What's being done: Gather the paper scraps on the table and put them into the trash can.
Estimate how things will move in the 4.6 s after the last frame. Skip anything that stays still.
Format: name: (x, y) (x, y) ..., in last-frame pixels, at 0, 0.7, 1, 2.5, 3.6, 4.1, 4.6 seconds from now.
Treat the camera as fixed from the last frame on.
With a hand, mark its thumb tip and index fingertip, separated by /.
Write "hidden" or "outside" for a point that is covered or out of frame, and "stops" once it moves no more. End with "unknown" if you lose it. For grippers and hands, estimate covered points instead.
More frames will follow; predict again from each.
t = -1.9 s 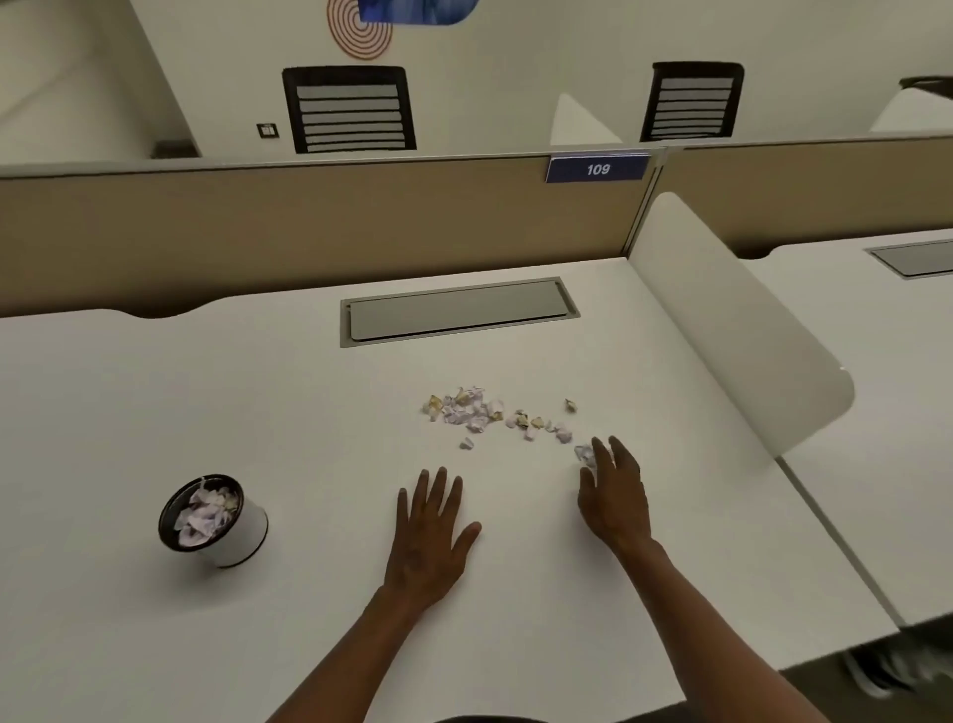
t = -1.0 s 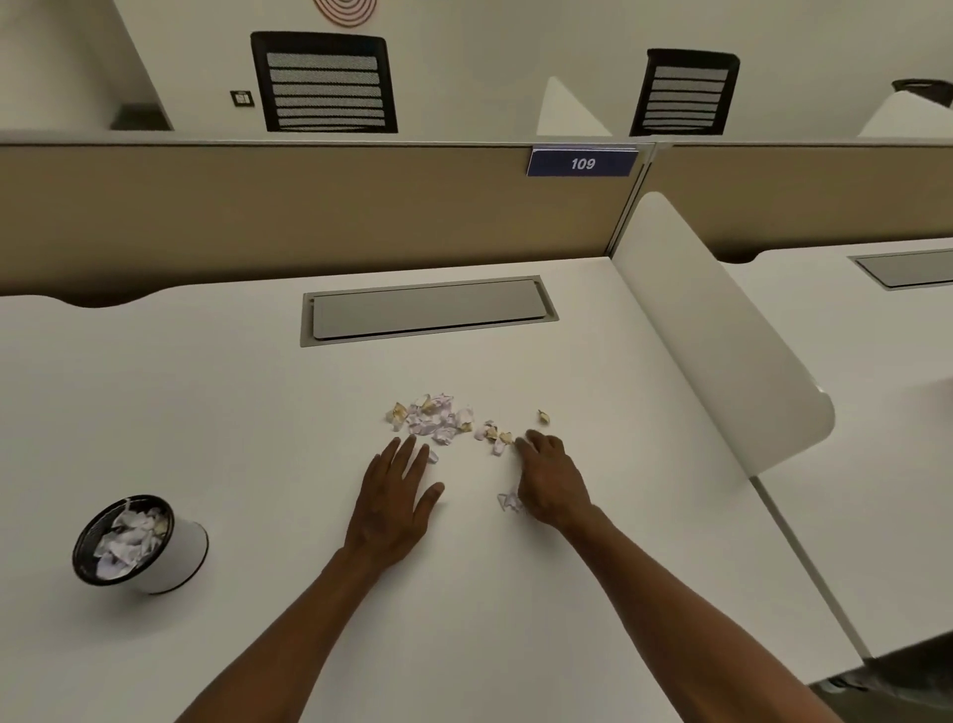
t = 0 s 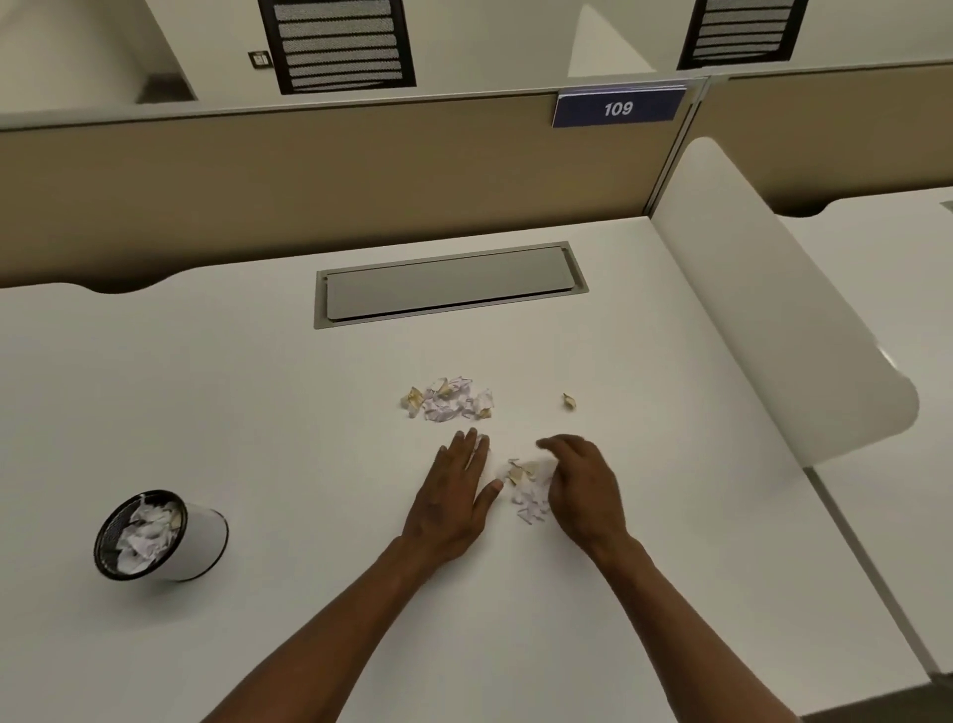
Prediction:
small bunch of crumpled paper scraps: (526, 490) (535, 498) (525, 499) (213, 462) hidden hidden hidden
left hand: (495, 480)/(482, 435) (522, 531)/(504, 453) (520, 513)/(513, 462) (201, 487)/(182, 452) (133, 555)/(141, 508) (140, 553)/(155, 520) (285, 542)/(276, 496)
right hand: (562, 473)/(544, 443) (537, 553)/(565, 461) (516, 533)/(530, 464) (204, 499)/(208, 468) (142, 557)/(124, 510) (142, 555)/(127, 525) (411, 497)/(416, 462)

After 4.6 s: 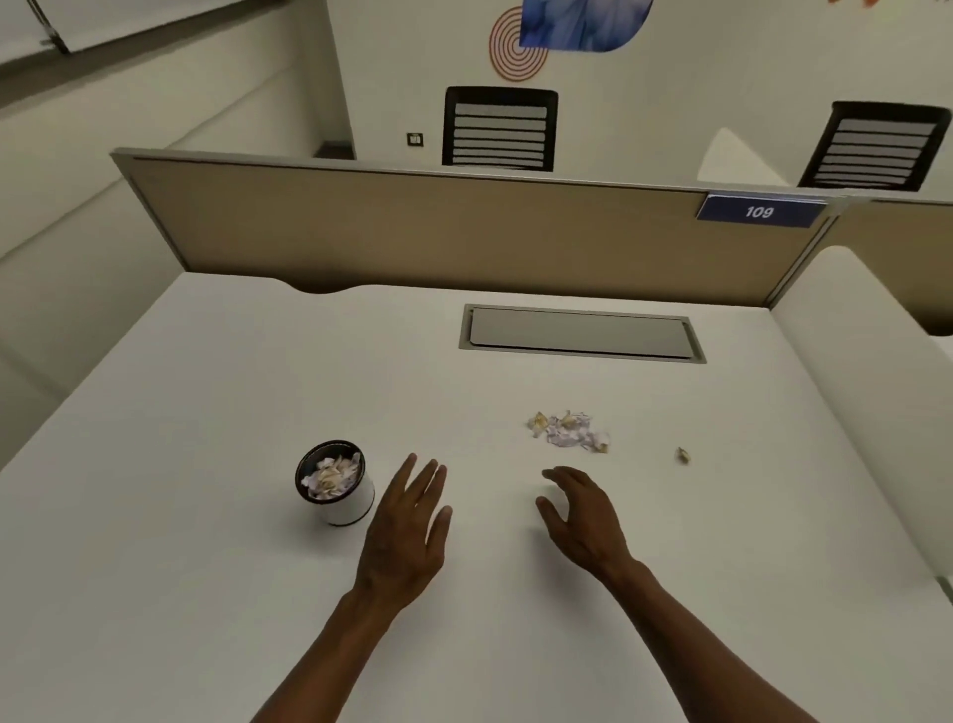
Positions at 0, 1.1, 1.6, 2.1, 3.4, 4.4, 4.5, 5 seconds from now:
large bunch of crumpled paper scraps: (567, 431) (572, 430) (574, 441) (577, 485) (580, 489) (493, 475) (460, 466) (341, 462)
left hand: (443, 504)/(439, 465) (555, 457)/(545, 426) (570, 461)/(560, 427) (569, 492)/(567, 459) (568, 505)/(565, 471) (486, 481)/(486, 453) (450, 477)/(450, 447) (334, 472)/(332, 458)
right hand: (542, 499)/(546, 472) (619, 469)/(620, 436) (599, 465)/(590, 451) (577, 437)/(565, 417) (590, 517)/(596, 485) (486, 487)/(487, 467) (451, 483)/(451, 461) (343, 474)/(342, 449)

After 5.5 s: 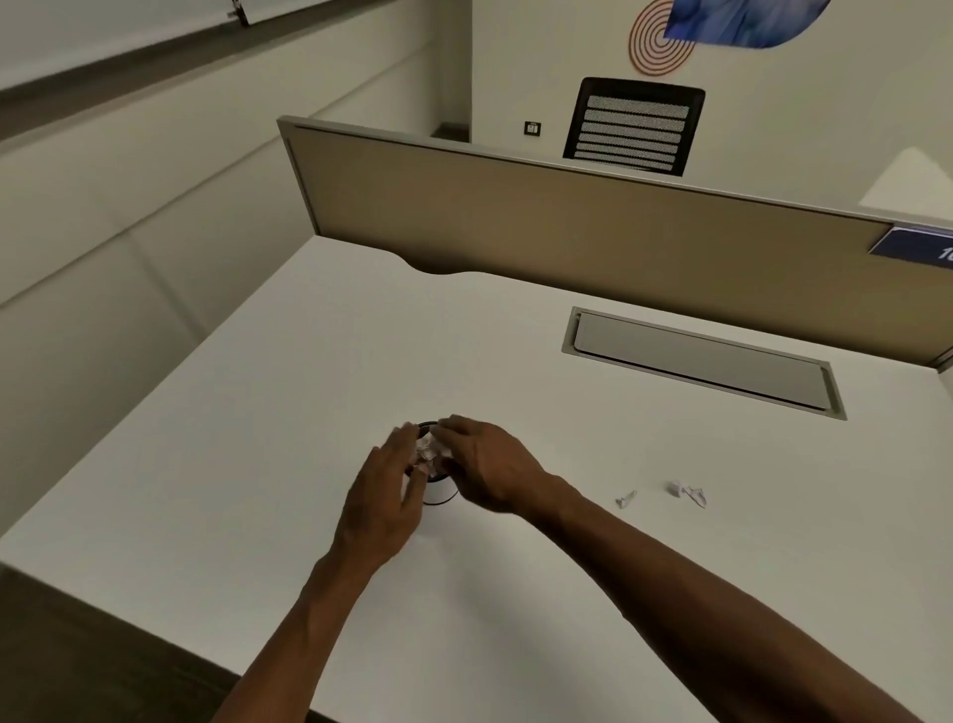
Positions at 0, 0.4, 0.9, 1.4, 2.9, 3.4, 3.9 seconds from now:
few small white paper scraps: (685, 493) (685, 493) (685, 493) (686, 492) (602, 522) (522, 444) (430, 448)
left hand: (421, 468)/(413, 427) (431, 503)/(430, 449) (513, 540)/(513, 487) (586, 541)/(582, 494) (592, 524)/(608, 517) (526, 442)/(528, 432) (411, 450)/(412, 427)
right hand: (447, 460)/(436, 428) (470, 507)/(435, 447) (563, 518)/(562, 478) (719, 521)/(722, 487) (608, 523)/(606, 529) (522, 450)/(523, 443) (437, 449)/(437, 422)

